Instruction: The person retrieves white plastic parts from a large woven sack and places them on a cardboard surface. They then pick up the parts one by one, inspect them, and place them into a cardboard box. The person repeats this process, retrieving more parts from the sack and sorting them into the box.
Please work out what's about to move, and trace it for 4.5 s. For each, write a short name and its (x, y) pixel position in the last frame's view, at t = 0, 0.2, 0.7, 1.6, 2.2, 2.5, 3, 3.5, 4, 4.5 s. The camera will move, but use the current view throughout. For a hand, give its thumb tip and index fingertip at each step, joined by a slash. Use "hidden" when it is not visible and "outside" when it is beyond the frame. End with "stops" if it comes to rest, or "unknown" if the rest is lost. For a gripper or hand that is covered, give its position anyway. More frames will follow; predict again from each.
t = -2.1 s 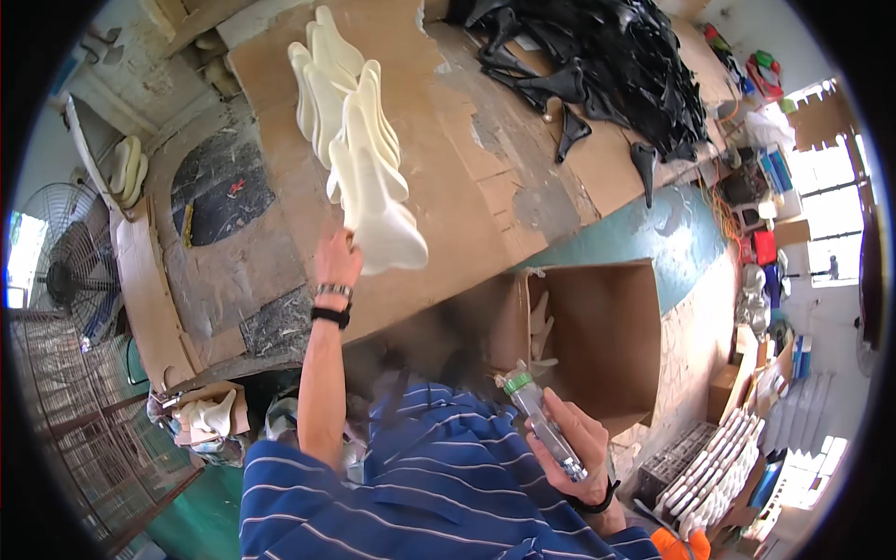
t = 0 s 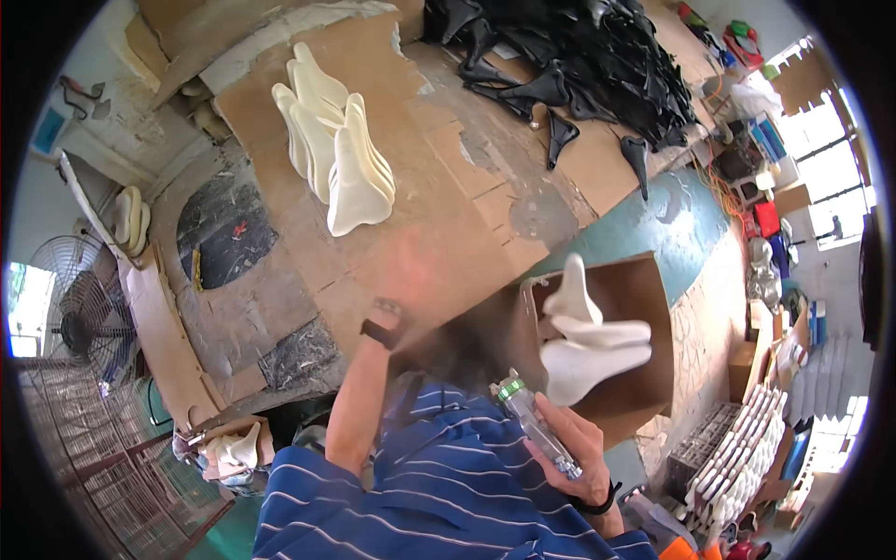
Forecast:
metal spray gun with green collar: (535, 424) (543, 411) (509, 381) (552, 382) (536, 390) (555, 368) (533, 369) (525, 374) (535, 352) (523, 351)
white saddle-shaped parts: (588, 343) (558, 343) (558, 343) hidden hidden hidden hidden hidden hidden hidden
white saddle-shaped parts: (356, 185) (361, 175) (363, 211) (365, 215) (319, 233) (358, 220) (380, 219) (579, 323) hidden hidden
white saddle-shaped parts: hidden hidden hidden hidden (368, 201) (368, 201) (368, 201) (368, 201) (368, 201) (321, 266)
left hand: (443, 262)/(430, 233) (354, 207)/(330, 177) (351, 213)/(338, 191) (350, 255)/(340, 242) (307, 271)/(298, 260) (339, 258)/(329, 241) (360, 250)/(353, 241) (380, 270)/(378, 267) (350, 236)/(338, 228) (310, 299)/(300, 290)
right hand: (528, 443)/(535, 397) (538, 429)/(543, 383) (507, 402)/(511, 348) (545, 398)/(551, 351) (539, 408)/(535, 363) (542, 386)/(550, 334) (527, 389)/(529, 336) (527, 393)/(521, 343) (529, 369)/(532, 314) (518, 375)/(515, 313)

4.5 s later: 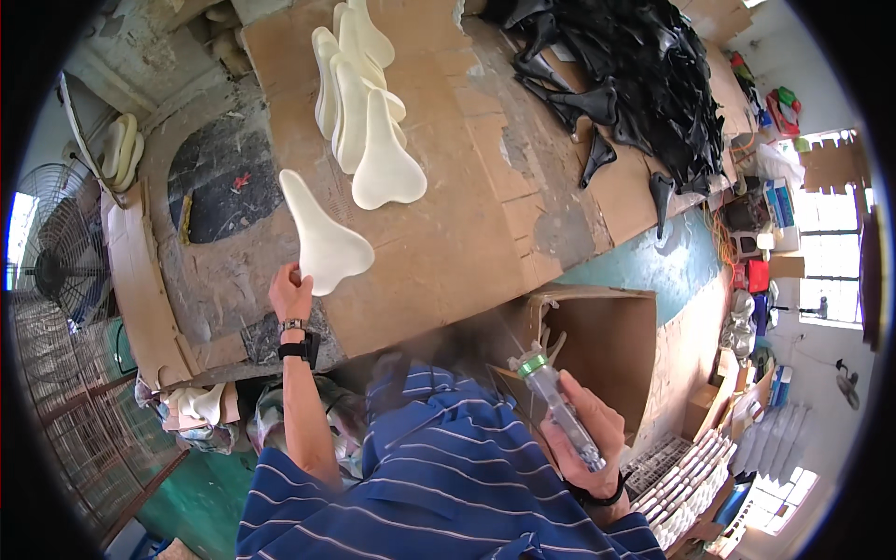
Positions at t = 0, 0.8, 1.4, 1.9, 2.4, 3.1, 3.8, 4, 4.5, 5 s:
metal spray gun with green collar: (557, 407) (544, 400) (529, 392) (521, 382) (540, 352) (531, 356) (531, 379) (527, 381) (518, 366) (508, 337)
white saddle-shaped parts: (326, 244) (299, 248) (371, 165) (387, 164) (294, 222) (371, 147) (413, 146) (558, 185) (572, 318) hidden
white saddle-shaped parts: hidden hidden hidden hidden hidden hidden (355, 78) (355, 78) (355, 78) (366, 103)
left hand: (307, 275)/(297, 263) (291, 282)/(278, 266) (340, 202)/(325, 170) (356, 196)/(344, 169) (287, 256)/(279, 250) (342, 200)/(325, 163) (368, 189)/(350, 152) (465, 233)/(461, 183) (355, 144)/(319, 124) (350, 142)/(335, 118)
right hand: (544, 425)/(561, 373) (536, 416)/(548, 366) (516, 406)/(535, 352) (510, 401)/(523, 344) (525, 367)/(545, 311) (521, 374)/(532, 317) (521, 415)/(549, 337) (518, 419)/(548, 338) (507, 391)/(524, 332) (499, 364)/(511, 302)

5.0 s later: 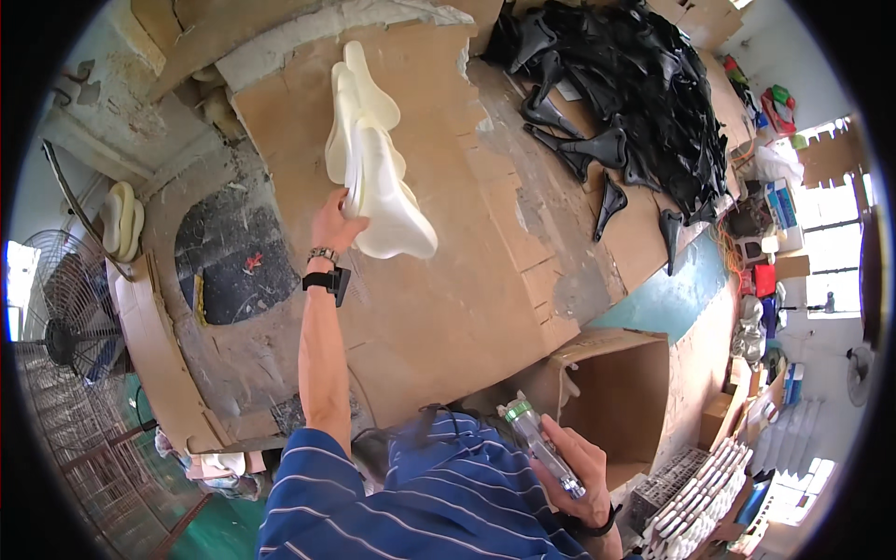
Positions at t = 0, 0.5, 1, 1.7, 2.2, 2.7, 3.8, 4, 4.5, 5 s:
metal spray gun with green collar: (540, 445) (534, 451) (572, 464) (557, 474) (554, 477) (558, 457) (567, 451) (558, 437) (531, 438) (563, 432)
white saddle-shaped parts: (385, 207) (377, 211) (376, 217) (376, 223) (370, 228) (302, 276) (319, 305) (359, 247) (319, 267) (349, 205)
left hand: (364, 220)/(345, 192) (360, 233)/(353, 219) (353, 233)/(350, 218) (353, 238)/(350, 218) (351, 239)/(347, 222) (285, 293)/(279, 278) (311, 323)/(304, 316) (340, 269)/(326, 247) (314, 296)/(293, 278) (334, 235)/(321, 205)
right hand: (532, 464)/(544, 418) (531, 471)/(531, 424) (555, 473)/(576, 431) (547, 488)/(564, 447) (547, 490)/(556, 450) (546, 469)/(563, 426) (551, 457)/(570, 412) (541, 452)/(559, 405) (528, 454)/(533, 408) (539, 448)/(565, 396)

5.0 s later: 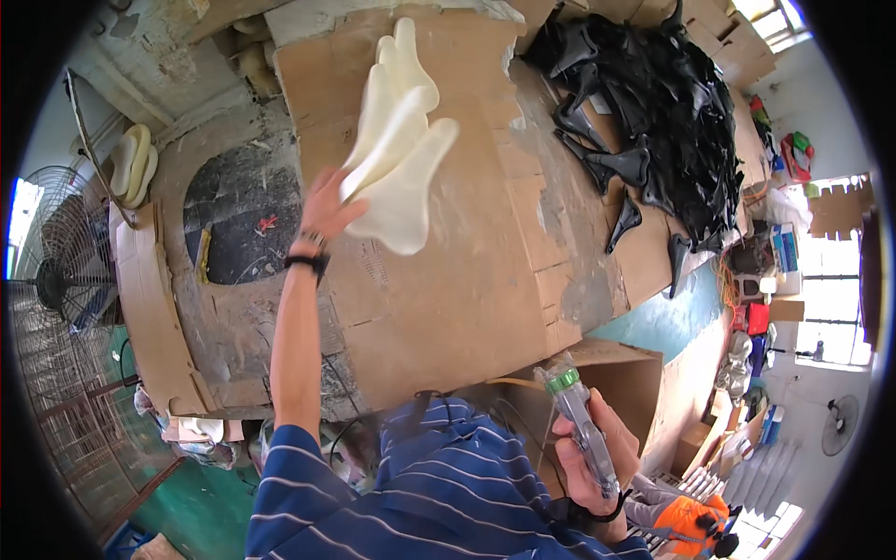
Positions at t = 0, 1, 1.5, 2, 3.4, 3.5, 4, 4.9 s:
metal spray gun with green collar: (582, 427) (576, 410) (552, 423) (572, 470) (571, 402) (569, 401) (592, 400) (521, 421)
white saddle-shaped parts: (395, 175) (418, 157) (429, 130) (666, 324) hidden hidden hidden hidden
white saddle-shaped parts: hidden hidden hidden (449, 110) (381, 105) (376, 111) (356, 154) (482, 120)
left hand: (357, 207)/(347, 175) (379, 181)/(377, 148) (402, 173)/(401, 145) (625, 383)/(631, 336) (350, 150)/(342, 138) (346, 159)/(337, 147) (315, 228)/(304, 212) (415, 150)/(409, 125)
right hand: (556, 441)/(588, 391) (558, 419)/(587, 369) (551, 437)/(572, 396) (569, 481)/(599, 442) (556, 403)/(578, 349) (555, 400)/(578, 347) (573, 394)/(600, 347) (529, 438)/(574, 375)

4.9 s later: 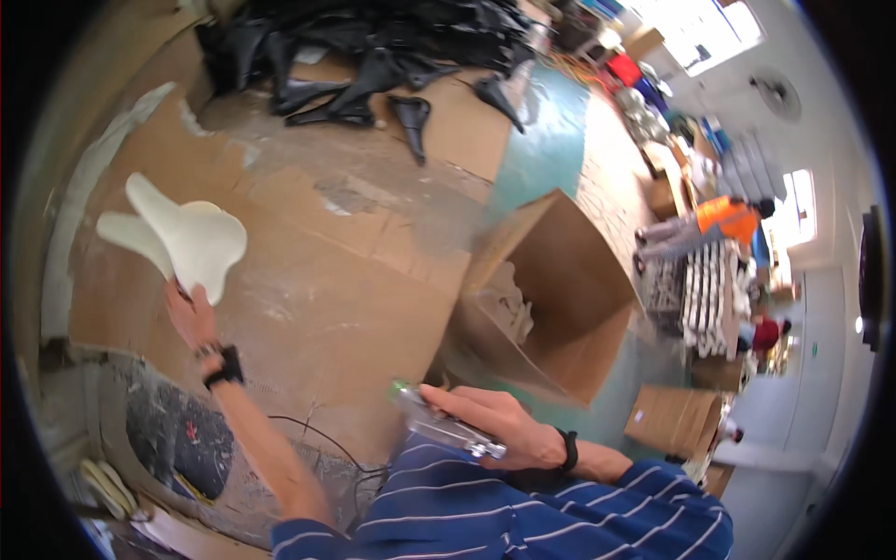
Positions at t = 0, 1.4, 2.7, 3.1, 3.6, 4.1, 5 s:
metal spray gun with green collar: (445, 424) (510, 360) (222, 460) (222, 460) (222, 460) (222, 460) hidden
left hand: (195, 286)/(174, 272) (373, 431)/(354, 424) (509, 503)/(511, 498) (510, 501)/(507, 500) (531, 471)/(528, 469) (518, 490)/(515, 487) (429, 497)/(426, 498)
right hand: (454, 446)/(425, 385) (542, 408)/(527, 376) (304, 554)/(285, 547) (399, 518)/(387, 519) (397, 511)/(384, 511) (409, 517)/(401, 515) (411, 518)/(409, 517)

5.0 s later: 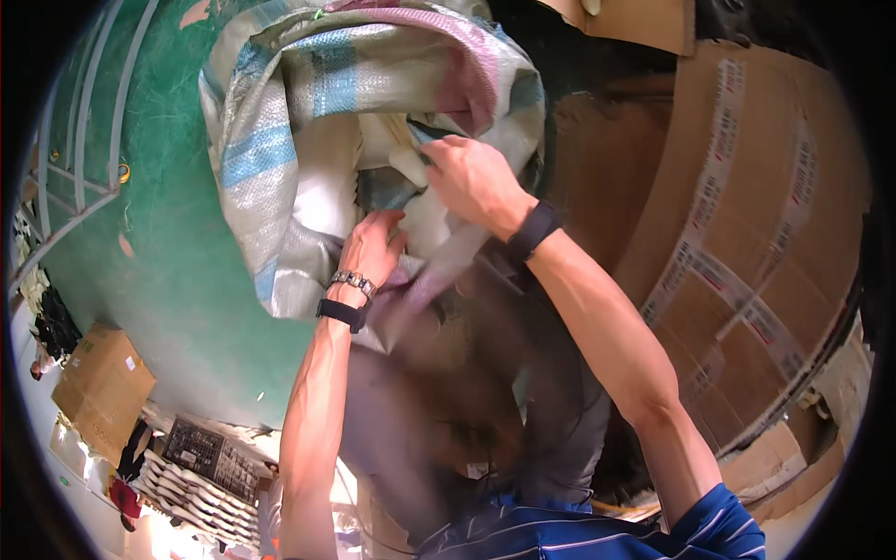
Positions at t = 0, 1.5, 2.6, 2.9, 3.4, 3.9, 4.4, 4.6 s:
large striped woven sack: (371, 154) (347, 181) (345, 175) (345, 175) (345, 175) (361, 163) (368, 147) (369, 139)
white saddle-shaped parts: (424, 221) (423, 219) (373, 172) (369, 176) (365, 170) (323, 145) (350, 155) (362, 161)
left hand: (398, 237)/(396, 216) (372, 243)/(366, 212) (354, 216)/(345, 153) (366, 216)/(365, 167) (354, 196)/(353, 162) (312, 171)/(310, 149) (334, 181)/(337, 160) (345, 184)/(349, 166)
right hand: (434, 172)/(438, 166) (474, 194)/(459, 175) (378, 155)/(416, 141) (357, 167)/(399, 160) (355, 171)/(383, 162) (489, 242)/(495, 236) (492, 80)/(514, 66) (443, 89)/(450, 64)

